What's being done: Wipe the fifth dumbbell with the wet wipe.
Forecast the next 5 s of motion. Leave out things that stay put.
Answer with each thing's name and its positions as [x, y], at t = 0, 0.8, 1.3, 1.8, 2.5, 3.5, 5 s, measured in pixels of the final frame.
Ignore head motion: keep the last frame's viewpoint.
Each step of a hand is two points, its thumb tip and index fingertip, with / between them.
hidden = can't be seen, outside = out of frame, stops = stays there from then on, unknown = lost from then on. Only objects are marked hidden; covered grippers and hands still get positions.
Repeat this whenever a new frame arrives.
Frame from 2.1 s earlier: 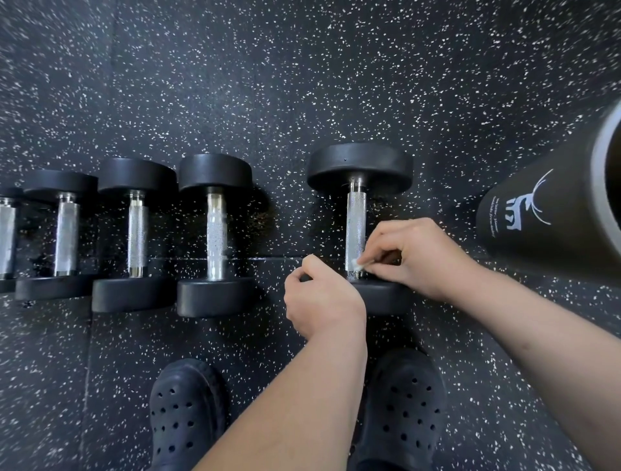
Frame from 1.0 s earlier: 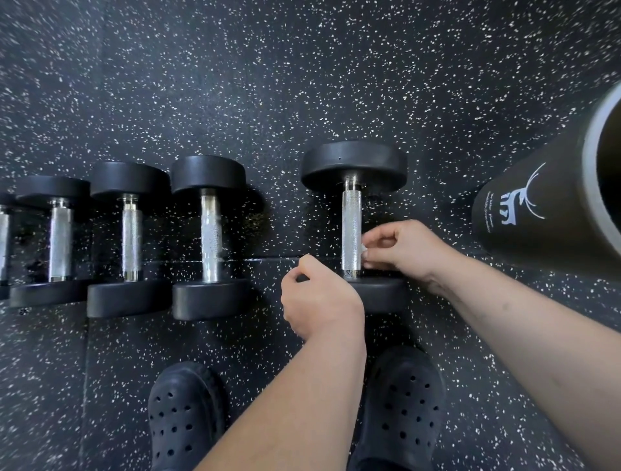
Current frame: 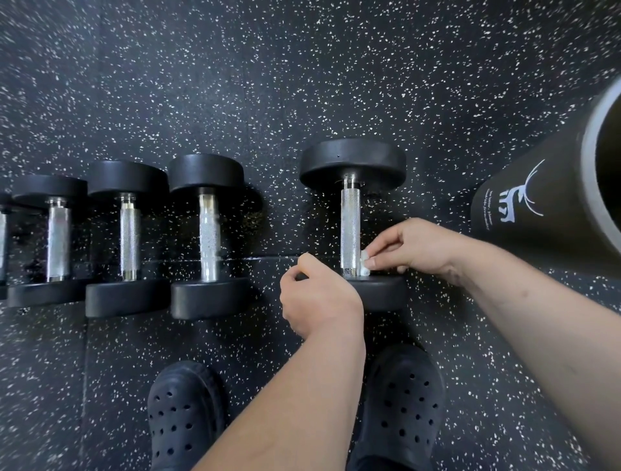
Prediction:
small white wet wipe: [364, 263] [361, 267] [350, 270] hidden hidden hidden [337, 269]
right hand: [365, 266]/[366, 259] [368, 275]/[364, 265] [360, 271]/[342, 271] [338, 268]/[325, 273] [338, 264]/[340, 269] [330, 270]/[338, 264] [364, 274]/[353, 254]

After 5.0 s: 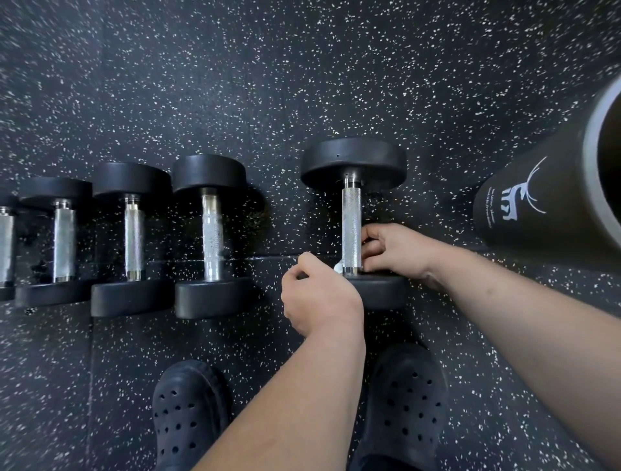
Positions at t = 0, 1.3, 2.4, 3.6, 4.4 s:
small white wet wipe: [339, 268] [342, 263] [359, 239] [347, 258] [337, 264]
right hand: [366, 273]/[355, 254] [364, 275]/[339, 249] [357, 242]/[361, 243] [358, 259]/[354, 257] [362, 271]/[342, 250]

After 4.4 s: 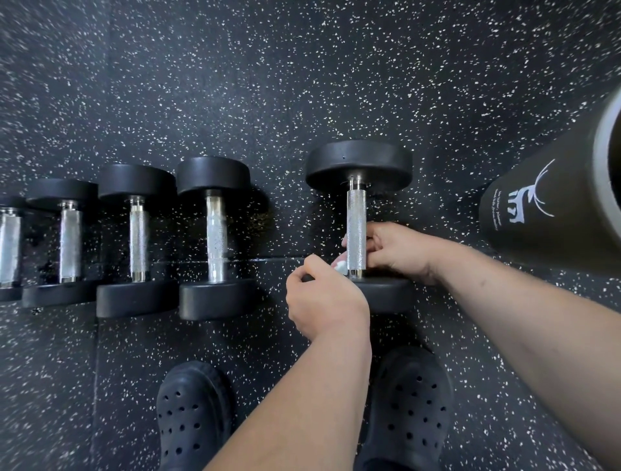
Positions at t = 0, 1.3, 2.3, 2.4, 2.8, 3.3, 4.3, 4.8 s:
small white wet wipe: [342, 266] hidden [343, 218] [341, 223] [366, 219] [348, 219] [371, 251] [374, 219]
left hand: [301, 264]/[318, 269] [304, 261]/[315, 263] [301, 264]/[316, 266] [300, 264]/[314, 266] [302, 264]/[320, 268] [304, 263]/[320, 266] [303, 264]/[320, 269] [313, 252]/[310, 255]
right hand: [367, 274]/[347, 252] [363, 252]/[346, 271] [359, 212]/[348, 215] [364, 224]/[353, 227] [375, 222]/[372, 216] [364, 235]/[356, 224] [388, 253]/[375, 255] [386, 229]/[380, 225]

